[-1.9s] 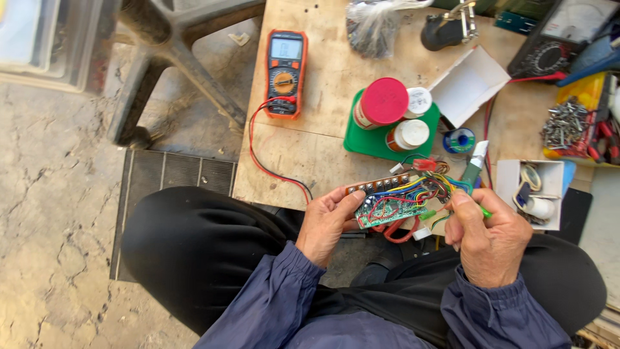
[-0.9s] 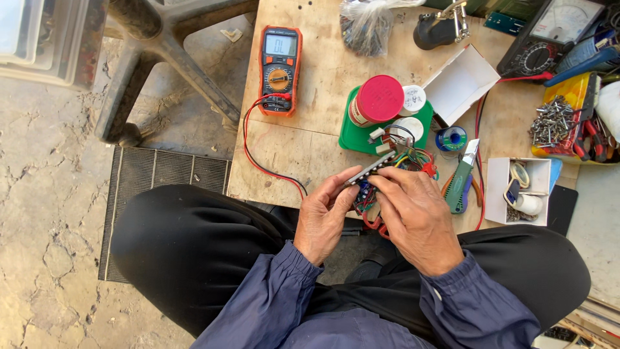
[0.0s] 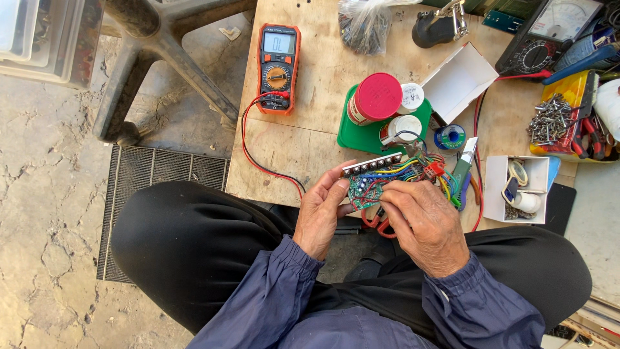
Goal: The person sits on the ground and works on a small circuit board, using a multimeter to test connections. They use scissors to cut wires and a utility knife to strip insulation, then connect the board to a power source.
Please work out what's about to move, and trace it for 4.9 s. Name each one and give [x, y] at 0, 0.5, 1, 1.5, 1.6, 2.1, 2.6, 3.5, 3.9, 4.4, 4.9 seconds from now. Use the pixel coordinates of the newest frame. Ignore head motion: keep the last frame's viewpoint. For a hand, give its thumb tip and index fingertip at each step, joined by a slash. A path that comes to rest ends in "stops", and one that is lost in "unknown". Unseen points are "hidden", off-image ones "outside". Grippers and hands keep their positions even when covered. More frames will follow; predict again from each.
right hand: [383, 199]/[381, 196] [373, 202]/[372, 183] [380, 199]/[385, 177] [388, 188]/[387, 187] [387, 186]/[387, 181] [386, 189]/[380, 189] [385, 184]/[386, 190] [380, 202]/[377, 189] [386, 199]/[384, 194] [398, 197]/[395, 194] [400, 184]/[412, 178]

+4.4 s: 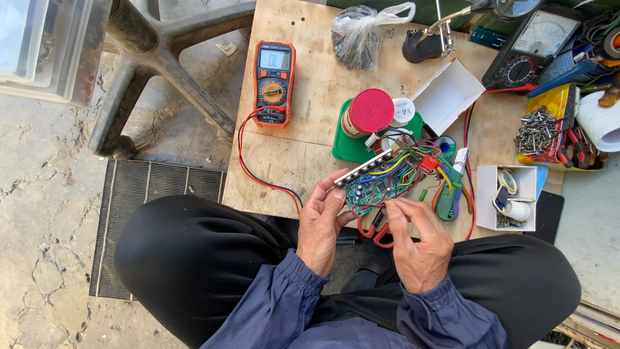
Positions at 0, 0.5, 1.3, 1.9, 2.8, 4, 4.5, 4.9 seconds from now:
green circuit board with colored wires: [373, 184] [375, 186] [377, 188] [380, 196] [358, 217] [356, 221] [351, 217] [351, 217]
left hand: [342, 190]/[347, 173] [350, 198]/[350, 179] [350, 203]/[349, 185] [362, 211]/[358, 185] [349, 195]/[389, 188] [350, 199]/[377, 207] [348, 195]/[364, 199] [346, 192]/[367, 196]
right hand: [393, 207]/[390, 205] [394, 194]/[406, 189] [405, 195]/[416, 186] [414, 195]/[417, 183] [412, 206]/[409, 188] [383, 199]/[387, 193] [368, 215]/[378, 188] [366, 222]/[378, 186]

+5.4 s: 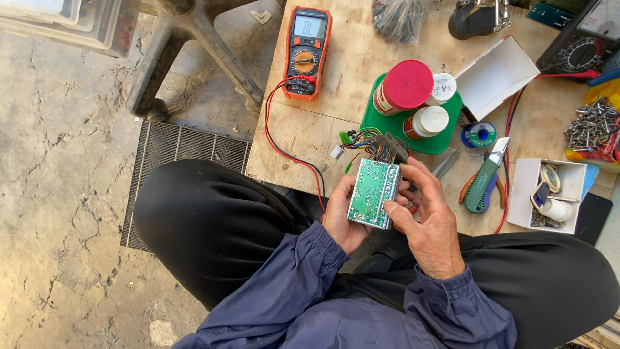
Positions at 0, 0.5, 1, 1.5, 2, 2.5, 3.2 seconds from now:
green circuit board with colored wires: [373, 194] [372, 195] [371, 195] [356, 176] [416, 78] [420, 76] [410, 78]
left hand: [367, 170]/[396, 175] [364, 170]/[400, 175] [363, 169]/[398, 175] [357, 178]/[351, 157] [420, 87]/[426, 45] [426, 91]/[435, 49] [415, 106]/[417, 33]
right hand: [383, 206]/[403, 167] [378, 207]/[401, 168] [376, 208]/[399, 169] [366, 196]/[388, 151] [434, 144]/[441, 120] [443, 159]/[461, 141] [423, 96]/[450, 75]

